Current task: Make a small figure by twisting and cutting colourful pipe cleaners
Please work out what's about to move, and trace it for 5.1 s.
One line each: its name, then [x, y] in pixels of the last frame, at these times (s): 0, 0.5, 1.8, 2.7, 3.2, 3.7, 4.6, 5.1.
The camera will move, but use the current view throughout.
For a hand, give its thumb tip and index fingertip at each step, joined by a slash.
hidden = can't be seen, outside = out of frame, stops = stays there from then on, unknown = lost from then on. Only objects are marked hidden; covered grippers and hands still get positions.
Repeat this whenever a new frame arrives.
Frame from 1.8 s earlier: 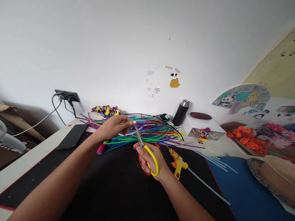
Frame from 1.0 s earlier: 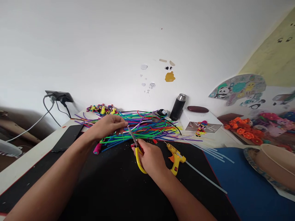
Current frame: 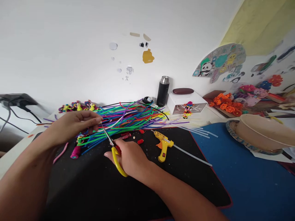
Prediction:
scissors with red and yellow handles: [115, 151] [114, 150] [107, 155] [104, 163] [110, 162] [110, 171] stops
short cream pipe cleaner with bead tip: [95, 123] [93, 117] [85, 117] [44, 98] [95, 111] [109, 120] [114, 125] [115, 126]
right hand: [104, 155]/[112, 148] [103, 151]/[108, 147] [97, 154]/[98, 155] [88, 178]/[91, 176] [105, 170]/[110, 157] [114, 140]/[113, 142] [124, 126]/[125, 131] [122, 128]/[124, 131]

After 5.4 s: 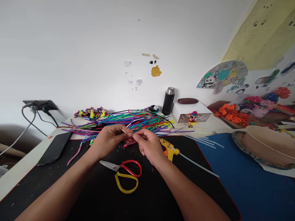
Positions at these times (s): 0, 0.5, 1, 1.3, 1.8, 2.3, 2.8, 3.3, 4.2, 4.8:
short cream pipe cleaner with bead tip: [126, 132] [127, 129] [129, 131] [130, 130] [131, 130] [132, 132] [132, 135] [128, 132] stops
right hand: [133, 133]/[136, 137] [139, 127]/[136, 135] [135, 132]/[135, 135] [138, 129]/[136, 133] [135, 132]/[134, 132] [136, 131]/[135, 135] [134, 132]/[135, 139] [134, 132]/[133, 132] [135, 132]/[134, 136] [133, 132]/[135, 139]

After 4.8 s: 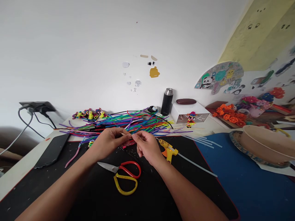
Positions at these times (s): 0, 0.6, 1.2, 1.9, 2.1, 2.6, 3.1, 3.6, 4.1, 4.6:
short cream pipe cleaner with bead tip: [127, 136] [127, 136] [117, 125] [121, 128] [122, 129] [124, 130] [125, 131] [127, 137] [123, 131] [124, 128]
red lighter: [129, 144] [129, 144] [129, 144] [128, 146] [128, 148] [127, 155] [128, 152] [124, 157] [121, 161] [130, 152]
left hand: [133, 135]/[131, 141] [134, 137]/[131, 142] [122, 125]/[119, 132] [122, 128]/[122, 132] [123, 128]/[123, 133] [127, 130]/[125, 134] [128, 130]/[126, 135] [129, 138]/[128, 142] [125, 132]/[123, 136] [128, 129]/[123, 133]
right hand: [132, 133]/[134, 140] [132, 135]/[135, 141] [130, 138]/[128, 140] [128, 147]/[129, 145] [128, 149]/[130, 146] [127, 156]/[129, 152] [122, 149]/[128, 150] [116, 153]/[116, 155] [112, 157]/[112, 164] [124, 142]/[120, 151]

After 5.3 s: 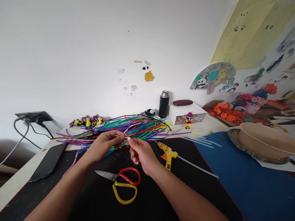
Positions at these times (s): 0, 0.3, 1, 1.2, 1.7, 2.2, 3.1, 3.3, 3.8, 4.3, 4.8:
short cream pipe cleaner with bead tip: [125, 138] [128, 142] [128, 139] [128, 141] [124, 134] [121, 136] [120, 135] [115, 133] [116, 138] [117, 137] [119, 130]
left hand: [127, 137]/[127, 140] [129, 141]/[129, 145] [128, 140]/[127, 144] [129, 142]/[128, 145] [126, 136]/[124, 139] [129, 140]/[127, 140] [127, 137]/[120, 144] [123, 134]/[113, 142] [127, 146]/[130, 145] [128, 146]/[129, 146] [124, 133]/[126, 136]
right hand: [129, 138]/[127, 146] [130, 137]/[130, 144] [124, 143]/[125, 153] [120, 149]/[121, 156] [123, 145]/[122, 153] [129, 138]/[129, 147] [125, 143]/[125, 151] [127, 140]/[125, 149] [128, 139]/[127, 149] [127, 140]/[123, 151] [128, 139]/[128, 150]

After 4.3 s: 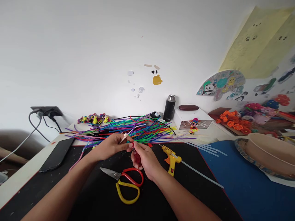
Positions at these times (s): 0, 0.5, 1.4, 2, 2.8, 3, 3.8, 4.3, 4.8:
short cream pipe cleaner with bead tip: [124, 137] [127, 130] [133, 137] [135, 139] [135, 141] [136, 142] [133, 144] [133, 143] [132, 139]
left hand: [135, 146]/[134, 147] [131, 133]/[132, 136] [136, 143]/[131, 148] [138, 146]/[132, 151] [136, 146]/[132, 153] [136, 147]/[131, 154] [132, 145]/[127, 154] [132, 146]/[126, 154] [133, 142]/[127, 151]
right hand: [134, 140]/[129, 151] [135, 139]/[134, 150] [133, 141]/[137, 155] [131, 143]/[137, 154] [130, 145]/[135, 155] [130, 145]/[135, 155] [131, 146]/[137, 154] [130, 146]/[132, 154] [135, 140]/[138, 152]

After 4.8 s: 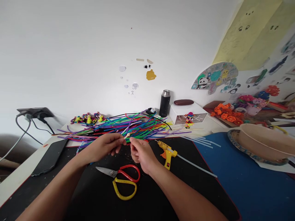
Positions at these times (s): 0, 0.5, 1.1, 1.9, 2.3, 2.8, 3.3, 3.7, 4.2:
short cream pipe cleaner with bead tip: [126, 136] [126, 135] [128, 144] [134, 150] [134, 150] [134, 150] [132, 139] [127, 132] [128, 135]
red lighter: hidden hidden [112, 172] [110, 184] [109, 185] [109, 185] [113, 171] hidden hidden
left hand: [127, 140]/[121, 149] [126, 137]/[124, 140] [125, 147]/[124, 150] [132, 150]/[130, 154] [132, 151]/[130, 156] [132, 151]/[129, 157] [132, 141]/[129, 146] [124, 135]/[124, 136] [124, 137]/[125, 137]
right hand: [129, 137]/[133, 149] [128, 138]/[128, 152] [102, 177]/[114, 181] [98, 195]/[110, 192] [97, 196]/[111, 193] [98, 197]/[113, 193] [97, 183]/[115, 182] [124, 141]/[127, 155] [126, 140]/[135, 151]

